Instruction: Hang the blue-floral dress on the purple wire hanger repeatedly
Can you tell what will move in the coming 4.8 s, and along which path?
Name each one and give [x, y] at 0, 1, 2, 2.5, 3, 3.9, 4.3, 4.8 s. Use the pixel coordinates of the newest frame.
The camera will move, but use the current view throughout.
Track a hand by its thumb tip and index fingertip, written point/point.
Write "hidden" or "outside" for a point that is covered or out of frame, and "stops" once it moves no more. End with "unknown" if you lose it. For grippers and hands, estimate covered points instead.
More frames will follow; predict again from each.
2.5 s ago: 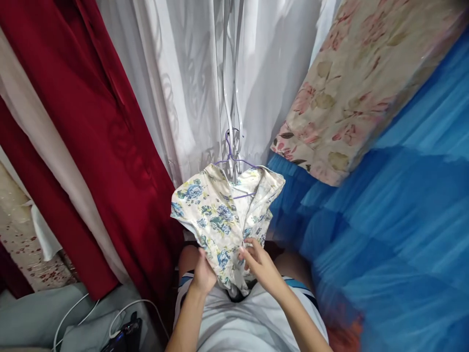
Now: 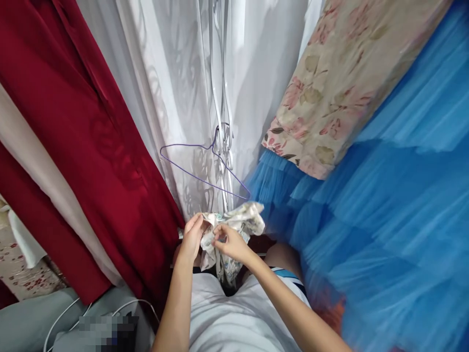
blue-floral dress: [229, 238] [227, 224] [232, 216] [174, 263] [226, 211] [228, 215] [229, 218] [226, 221]
purple wire hanger: [208, 166] [208, 166] [216, 155] [150, 197] [250, 154] [234, 156] stops
left hand: [206, 218]/[207, 219] [196, 217]/[192, 222] [195, 167]/[193, 166] [179, 160]/[181, 175] unknown
right hand: [213, 245]/[213, 236] [239, 165]/[240, 168] [289, 169]/[277, 173] [226, 246]/[216, 195] [276, 189]/[282, 164] [232, 234]/[231, 247] [240, 233]/[240, 245] [238, 240]/[242, 251]

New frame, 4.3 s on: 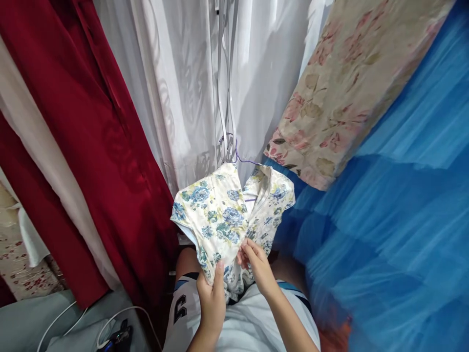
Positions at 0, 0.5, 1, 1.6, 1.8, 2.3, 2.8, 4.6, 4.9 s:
blue-floral dress: [231, 225] [228, 228] [234, 221] [236, 226] [234, 229] [236, 227] [257, 226] [233, 241] [216, 226]
left hand: [221, 261]/[216, 252] [210, 266]/[193, 252] [240, 262]/[243, 266] [238, 185]/[241, 184] [223, 167]/[224, 168] [189, 216]/[191, 219] [238, 222]/[243, 222] [190, 224]/[188, 226] [179, 194]/[184, 196]
right hand: [241, 241]/[241, 253] [239, 248]/[243, 260] [245, 211]/[245, 217] [241, 186]/[245, 194] [241, 197]/[245, 204] [242, 226]/[245, 232] [264, 230]/[266, 232] [254, 208]/[249, 196] [245, 198]/[248, 203]

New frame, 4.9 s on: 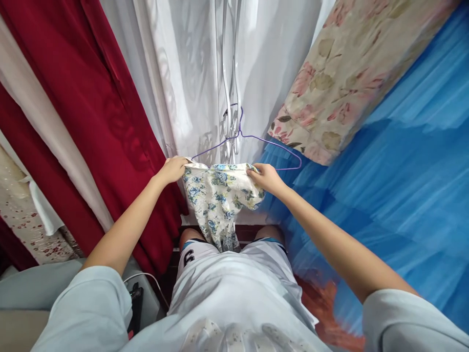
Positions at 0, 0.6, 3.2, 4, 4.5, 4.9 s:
purple wire hanger: [243, 150] [243, 150] hidden hidden [228, 141] [228, 141]
left hand: [184, 169]/[189, 171] [189, 158]/[194, 162] unknown
right hand: [249, 171]/[252, 177] [249, 175]/[252, 179] outside/[251, 298] [238, 216]/[236, 220] [239, 202]/[241, 212] [232, 205]/[236, 213]

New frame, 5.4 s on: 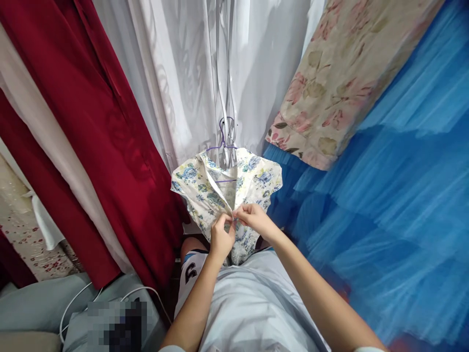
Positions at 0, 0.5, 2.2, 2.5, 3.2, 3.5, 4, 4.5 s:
blue-floral dress: [228, 200] [228, 202] [237, 238] [266, 229] [230, 204] [234, 206] [229, 204] [232, 202]
left hand: [234, 223]/[234, 225] [231, 221]/[230, 219] [245, 196]/[246, 199] [242, 223]/[237, 231] [192, 196]/[184, 203] [186, 192]/[183, 195] [201, 147]/[198, 142] [189, 171]/[188, 177]
right hand: [232, 212]/[241, 222] [229, 154]/[231, 162] [252, 201]/[240, 221] [266, 204]/[268, 203] [238, 156]/[239, 159] [245, 156]/[247, 161] [260, 150]/[252, 156] [286, 183]/[275, 184]

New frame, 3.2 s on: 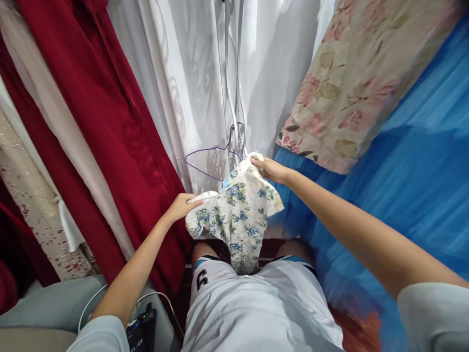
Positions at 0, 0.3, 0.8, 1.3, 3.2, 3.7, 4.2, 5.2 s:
purple wire hanger: [223, 161] [223, 161] [223, 161] [223, 161] hidden hidden [246, 140] [246, 140]
left hand: [202, 202]/[194, 208] [195, 197]/[193, 200] [210, 153]/[207, 147] [199, 176]/[197, 183] unknown
right hand: [247, 161]/[248, 164] [255, 161]/[257, 166] [271, 155]/[262, 161] [299, 188]/[288, 189] unknown

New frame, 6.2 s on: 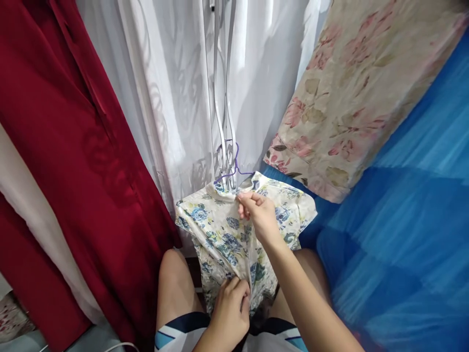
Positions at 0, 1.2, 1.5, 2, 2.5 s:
blue-floral dress: [238, 240] [236, 234] [244, 241] [266, 250] [278, 305]
left hand: [243, 304]/[250, 305] [170, 182]/[172, 185] [184, 218]/[184, 222] [240, 249]/[245, 252] [257, 285]/[256, 293]
right hand: [239, 194]/[242, 206] [237, 221]/[244, 227] [252, 227]/[258, 235] [263, 262]/[263, 245] [279, 283]/[272, 279]

